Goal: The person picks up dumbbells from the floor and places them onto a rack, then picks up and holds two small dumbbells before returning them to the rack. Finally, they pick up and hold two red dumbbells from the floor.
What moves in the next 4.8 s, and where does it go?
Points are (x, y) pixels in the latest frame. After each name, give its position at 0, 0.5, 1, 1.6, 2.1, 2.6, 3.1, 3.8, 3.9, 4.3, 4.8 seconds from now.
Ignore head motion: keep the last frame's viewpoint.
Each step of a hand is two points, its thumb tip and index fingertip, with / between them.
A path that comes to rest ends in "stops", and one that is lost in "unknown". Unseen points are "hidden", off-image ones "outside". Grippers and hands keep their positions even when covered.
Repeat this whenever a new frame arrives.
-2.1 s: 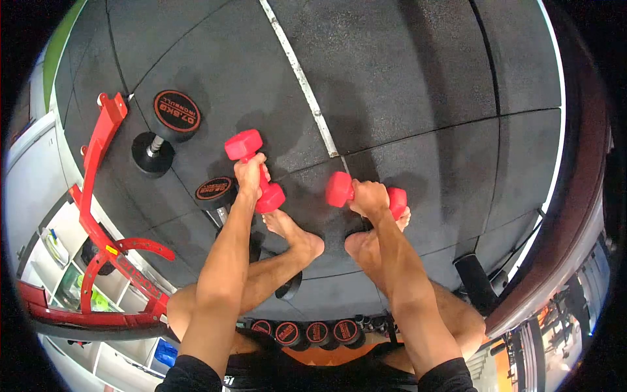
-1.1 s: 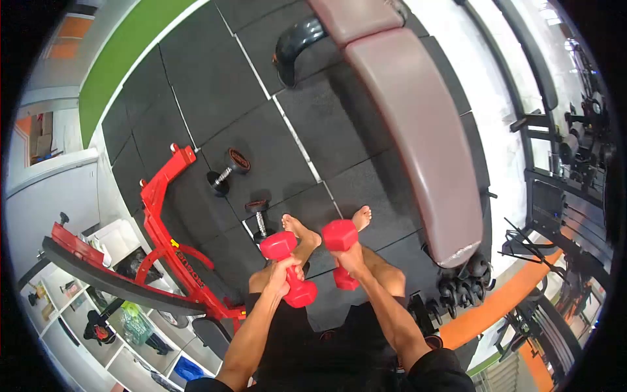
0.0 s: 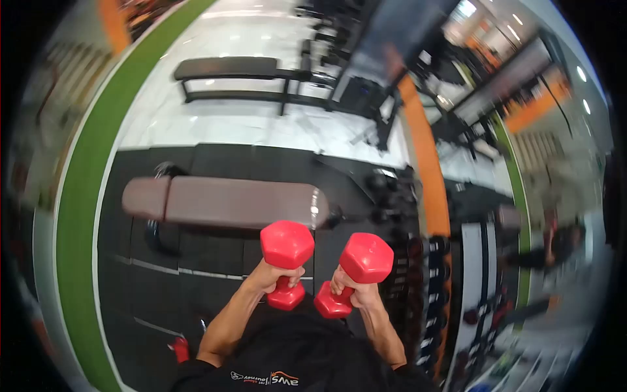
red hex dumbbell: (286, 269) (391, 282) (448, 302) (474, 318) (485, 328) (485, 342) (483, 337) (476, 330) (475, 329) (470, 327) (468, 326)
red hex dumbbell: (352, 277) (421, 341) (450, 359) (468, 360) (479, 367) (478, 373) (481, 359) (472, 345) (472, 343) (469, 339) (466, 338)
left hand: (301, 271)/(298, 268) (418, 296)/(410, 293) (467, 315)/(465, 311) (487, 327)/(487, 325) (497, 336)/(496, 336) (496, 350)/(495, 349) (493, 344)/(493, 342) (487, 335)/(487, 335) (486, 334)/(486, 334) (482, 331)/(480, 331) (479, 329)/(479, 329)
right hand: (335, 276)/(340, 276) (432, 334)/(431, 335) (468, 349)/(465, 353) (484, 353)/(483, 354) (494, 361)/(493, 360) (490, 368)/(490, 369) (493, 353)/(494, 353) (485, 338)/(484, 340) (485, 337)/(483, 337) (481, 333)/(480, 334) (479, 331)/(477, 332)

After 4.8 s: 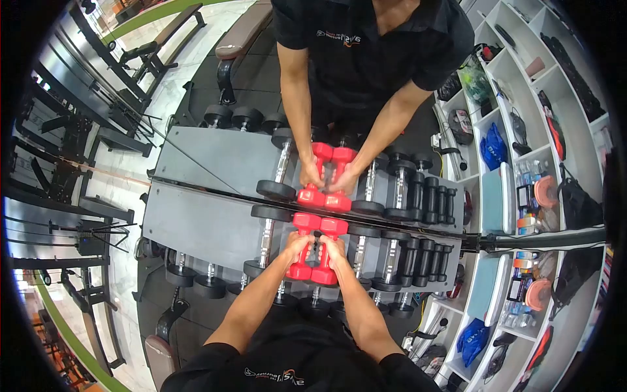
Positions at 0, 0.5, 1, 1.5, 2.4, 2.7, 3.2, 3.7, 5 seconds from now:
left hand: (314, 238)/(313, 241) (314, 238)/(308, 236) (312, 259)/(295, 238) (295, 323)/(286, 283) (269, 368)/(253, 331) (275, 387)/(251, 358) outside outside outside
right hand: (321, 237)/(321, 239) (320, 239)/(324, 240) (318, 273)/(336, 254) (308, 307)/(329, 285) (317, 360)/(330, 337) (301, 377)/(298, 354) outside outside outside

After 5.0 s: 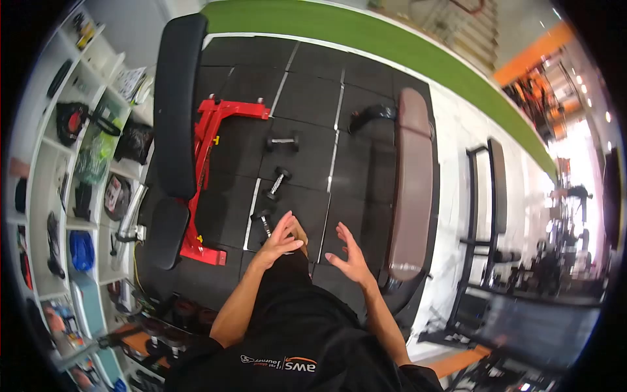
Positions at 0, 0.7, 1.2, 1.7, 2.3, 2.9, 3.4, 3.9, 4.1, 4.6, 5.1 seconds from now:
black dumbbell with chrome handle: (278, 183) (278, 183) (278, 183) (278, 183) (278, 183) (275, 185) (284, 173) (286, 203) (291, 245) (331, 359) outside
left hand: (299, 244)/(290, 214) (268, 161)/(246, 155) (275, 137)/(253, 152) (282, 160)/(267, 174) (278, 179)/(264, 190) (274, 177)/(260, 188) (291, 169)/(272, 182) (318, 206)/(294, 237) (336, 248)/(314, 288) (371, 348)/outside outside
right hand: (328, 256)/(342, 224) (293, 150)/(266, 139) (289, 134)/(265, 136) (287, 171)/(273, 167) (283, 190)/(269, 185) (275, 191)/(274, 188) (282, 179)/(285, 178) (289, 212)/(287, 207) (298, 256)/(297, 248) (326, 368)/(324, 349) outside

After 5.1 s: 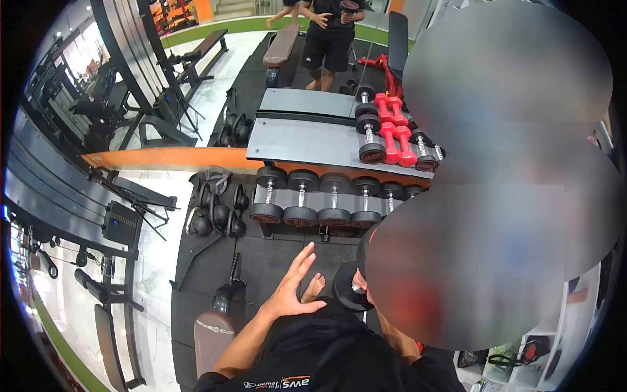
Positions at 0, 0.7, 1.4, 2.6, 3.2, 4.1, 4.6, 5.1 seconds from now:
black dumbbell with chrome handle: (360, 277) (348, 180) (350, 126) (343, 136) stops
left hand: (323, 305)/(316, 256) (314, 170)/(312, 129) (322, 129)/(321, 107) (330, 118)/(327, 102) (330, 129)/(328, 108) (350, 199)/(366, 175) (345, 325)/(380, 311) (331, 389)/(364, 387)
right hand: (368, 264)/(366, 279) (355, 168)/(353, 179) (342, 120)/(345, 123) (336, 130)/(338, 133) (351, 127)/(361, 118) (365, 216)/(388, 213) (345, 349)/(369, 353) outside

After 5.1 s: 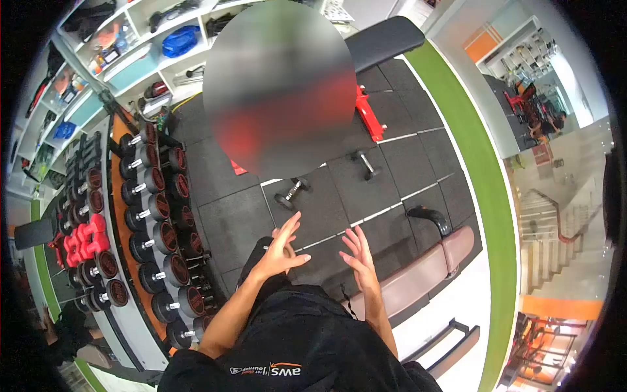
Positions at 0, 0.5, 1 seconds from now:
left hand: (308, 259)/(297, 215) (366, 198)/(361, 164) (386, 170)/(375, 143)
right hand: (346, 258)/(357, 228) (396, 213)/(405, 190) (420, 178)/(416, 164)

